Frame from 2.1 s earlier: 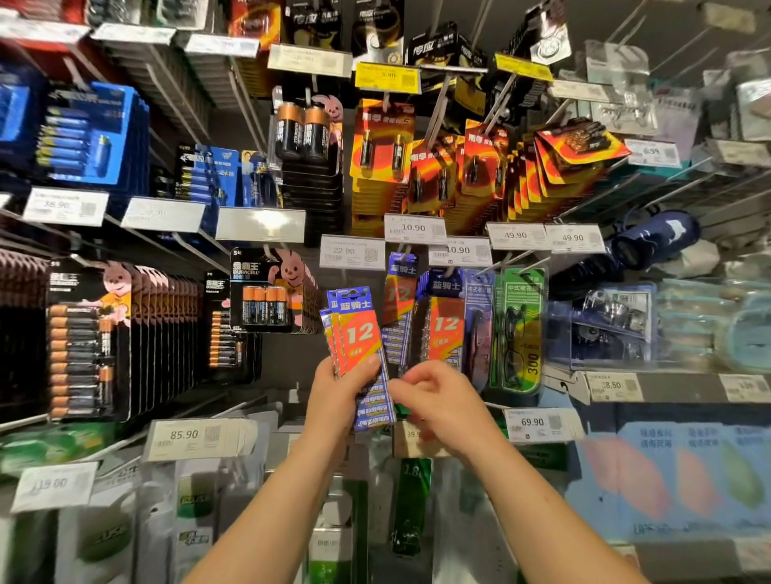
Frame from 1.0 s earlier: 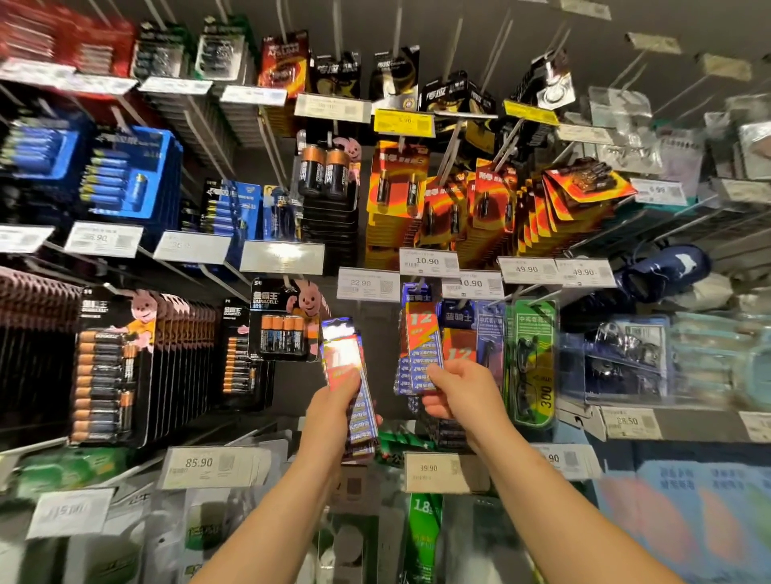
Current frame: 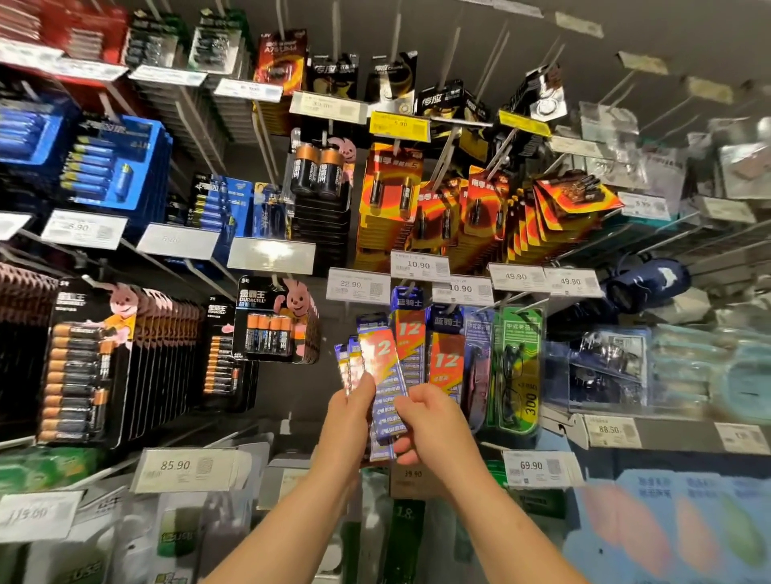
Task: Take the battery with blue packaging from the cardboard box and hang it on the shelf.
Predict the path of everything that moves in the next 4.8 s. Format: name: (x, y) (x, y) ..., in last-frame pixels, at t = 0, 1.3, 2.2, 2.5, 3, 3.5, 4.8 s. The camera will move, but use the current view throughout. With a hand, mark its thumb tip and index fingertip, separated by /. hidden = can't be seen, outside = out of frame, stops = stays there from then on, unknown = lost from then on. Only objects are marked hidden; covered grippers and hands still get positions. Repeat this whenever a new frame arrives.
blue and orange 12-battery pack: (358, 367) (391, 381) (412, 340) (408, 345) (406, 342) (406, 342) hidden
blue and orange 12-battery pack: hidden hidden (357, 390) (362, 393) (374, 389) (406, 378) (413, 344)
blue and orange 12-battery pack: (343, 371) (352, 367) (324, 367) (329, 367) (341, 367) (367, 364) (392, 378)
left hand: (369, 373)/(394, 390) (387, 375)/(370, 375) (349, 378)/(339, 374) (355, 380)/(345, 374) (371, 381)/(359, 376) (392, 367)/(385, 367) (400, 381)/(409, 379)
right hand: (394, 394)/(394, 391) (385, 425)/(396, 426) (421, 367)/(423, 364) (411, 377)/(415, 382) (412, 386)/(429, 408) (404, 406)/(411, 416) (391, 424)/(403, 436)

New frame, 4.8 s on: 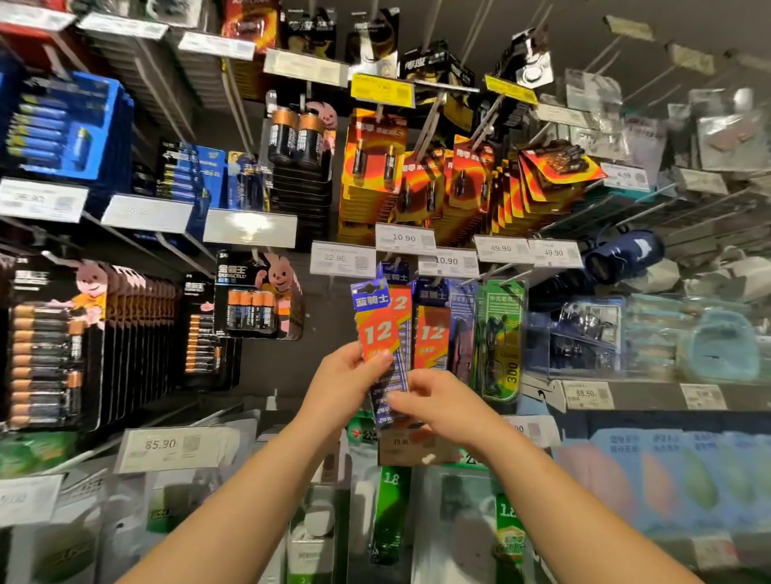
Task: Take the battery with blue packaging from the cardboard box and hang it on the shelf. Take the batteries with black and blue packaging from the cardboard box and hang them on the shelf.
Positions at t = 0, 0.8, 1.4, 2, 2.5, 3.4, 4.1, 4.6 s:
blue and orange 12-battery pack: (379, 349) (394, 319) (389, 323) (430, 346) hidden hidden hidden hidden
left hand: (387, 353)/(396, 350) (373, 328)/(368, 307) (380, 352)/(370, 327) outside/(544, 580) outside outside outside outside
right hand: (379, 394)/(391, 405) (398, 332)/(393, 344) (389, 342)/(389, 356) outside outside outside outside outside

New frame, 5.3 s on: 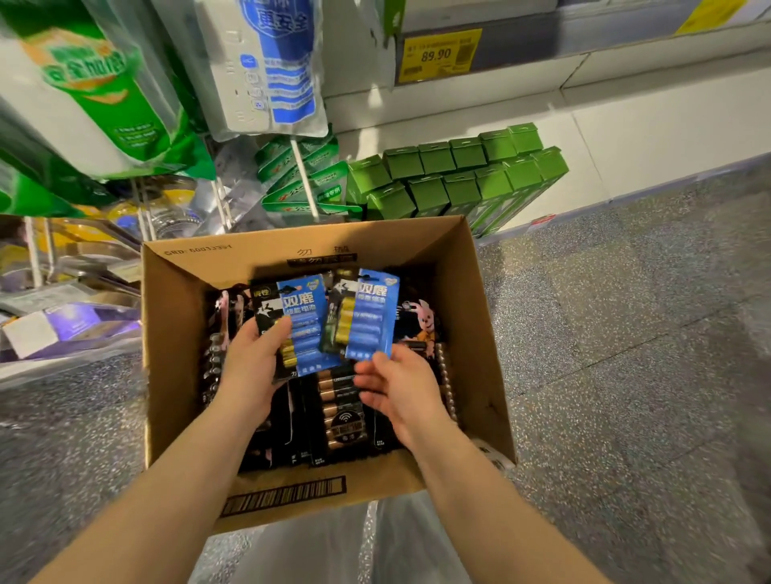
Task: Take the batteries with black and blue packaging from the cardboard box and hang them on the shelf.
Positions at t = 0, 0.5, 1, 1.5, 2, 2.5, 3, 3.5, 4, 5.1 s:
blue battery pack: (295, 325) (273, 311) (255, 316) (234, 333) (208, 351) (214, 357) (216, 358) hidden hidden hidden
blue battery pack: (361, 314) (291, 343) (278, 349) (259, 363) (231, 384) (233, 394) (235, 393) (264, 375) hidden hidden
black Duracell battery pack: (416, 331) (416, 331) (402, 369) (392, 367) (333, 372) (313, 389) (307, 392) (328, 355) (273, 382) (273, 402)
black Duracell battery pack: (341, 403) (341, 403) (341, 403) (341, 403) (341, 403) (294, 387) (291, 386) (309, 359) (249, 391) (323, 405)
left hand: (289, 315)/(291, 312) (299, 340)/(289, 322) (292, 344)/(275, 324) (272, 358)/(250, 341) (245, 379)/(224, 359) (244, 382)/(226, 363) (245, 384)/(230, 363) (260, 348)/(253, 343) (295, 397)/(284, 361) (275, 401)/(280, 366)
right hand: (374, 353)/(363, 351) (327, 373)/(329, 392) (393, 362)/(420, 345) (400, 355)/(411, 340) (348, 352)/(344, 347) (318, 368)/(354, 339) (311, 373)/(350, 341) (344, 339)/(356, 303) (341, 320)/(303, 331) (376, 366)/(384, 359)

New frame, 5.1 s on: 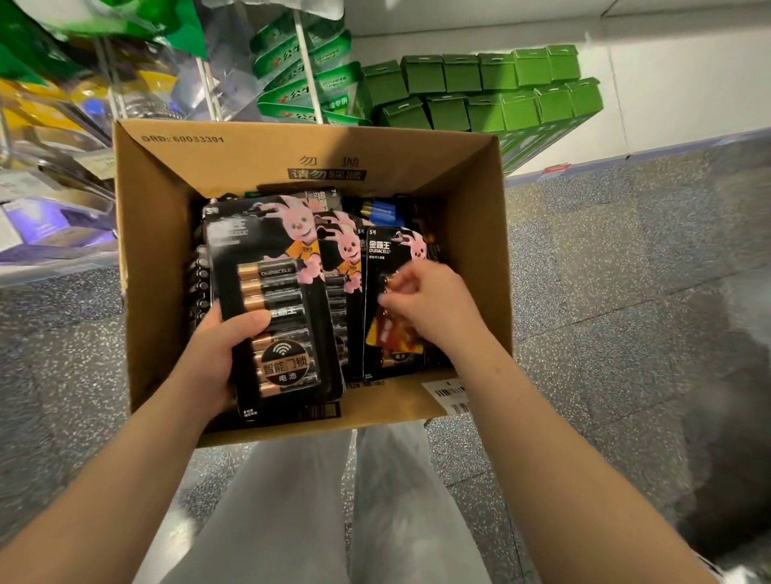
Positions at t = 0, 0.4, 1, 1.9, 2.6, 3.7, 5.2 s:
black Duracell battery pack: (272, 313) (223, 290) (229, 355) hidden hidden hidden hidden
black Duracell battery pack: (319, 331) (267, 317) hidden hidden hidden hidden hidden
red and yellow battery pack: (395, 328) (382, 278) (408, 300) hidden hidden hidden hidden
left hand: (269, 321)/(274, 285) (236, 300)/(241, 276) (253, 312)/(287, 314) unknown
right hand: (378, 295)/(388, 289) (374, 282)/(411, 233) (423, 261)/(416, 275) unknown

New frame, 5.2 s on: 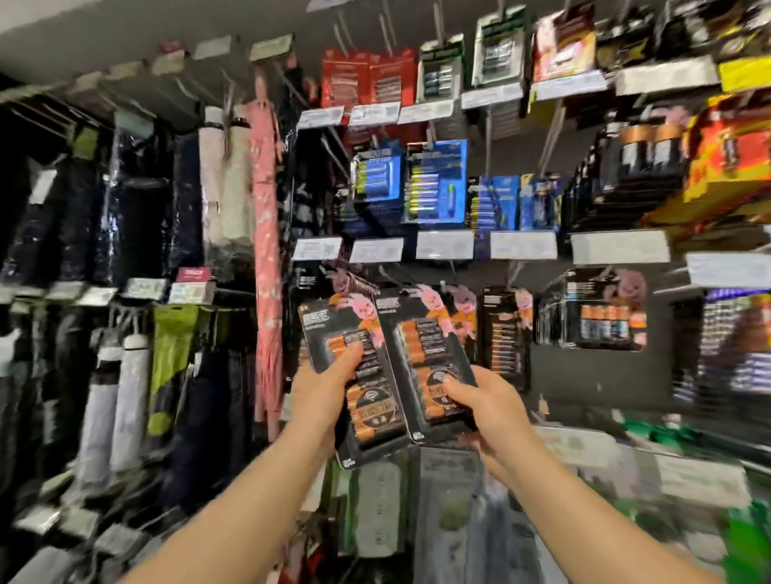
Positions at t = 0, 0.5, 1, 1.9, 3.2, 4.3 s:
blue battery pack: hidden hidden hidden (316, 347) (321, 340) (370, 159)
black Duracell battery pack: (426, 365) (378, 330) (380, 335) hidden (336, 297) (336, 297)
black Duracell battery pack: (355, 379) (309, 363) (306, 367) (380, 349) hidden (379, 324)
left hand: (369, 341)/(359, 342) (303, 338)/(305, 336) (293, 336)/(297, 335) (344, 355)/(342, 340) (336, 328)/(331, 320) (308, 178)/(304, 170)
right hand: (440, 382)/(437, 377) (389, 345)/(392, 332) (389, 358)/(407, 356) (371, 372)/(385, 386) (329, 351)/(350, 349) (378, 159)/(386, 168)

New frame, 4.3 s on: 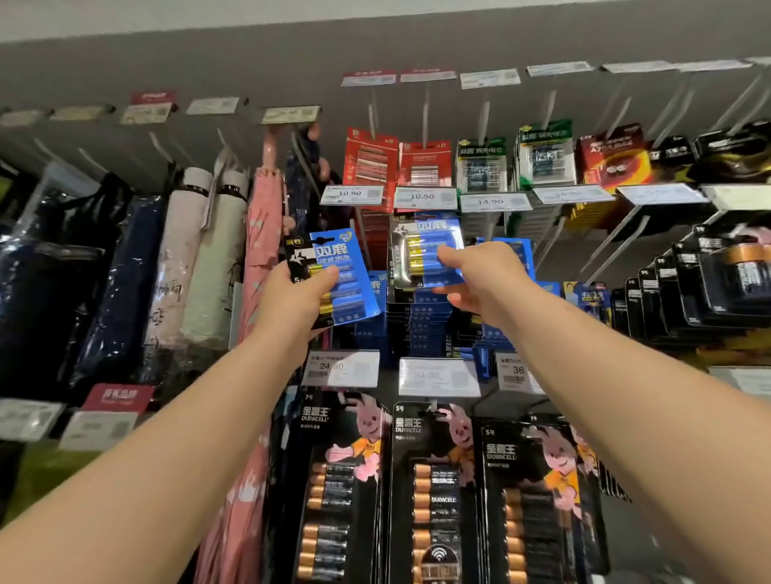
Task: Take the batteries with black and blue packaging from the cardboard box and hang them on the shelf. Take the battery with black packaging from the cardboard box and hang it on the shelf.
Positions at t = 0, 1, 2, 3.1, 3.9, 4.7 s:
blue battery pack: (334, 278) (387, 258) (419, 261) hidden hidden hidden
left hand: (335, 270)/(328, 259) (396, 239)/(377, 235) (412, 249)/(395, 235) unknown
right hand: (436, 255)/(440, 266) (395, 275)/(405, 285) (424, 269)/(431, 277) unknown

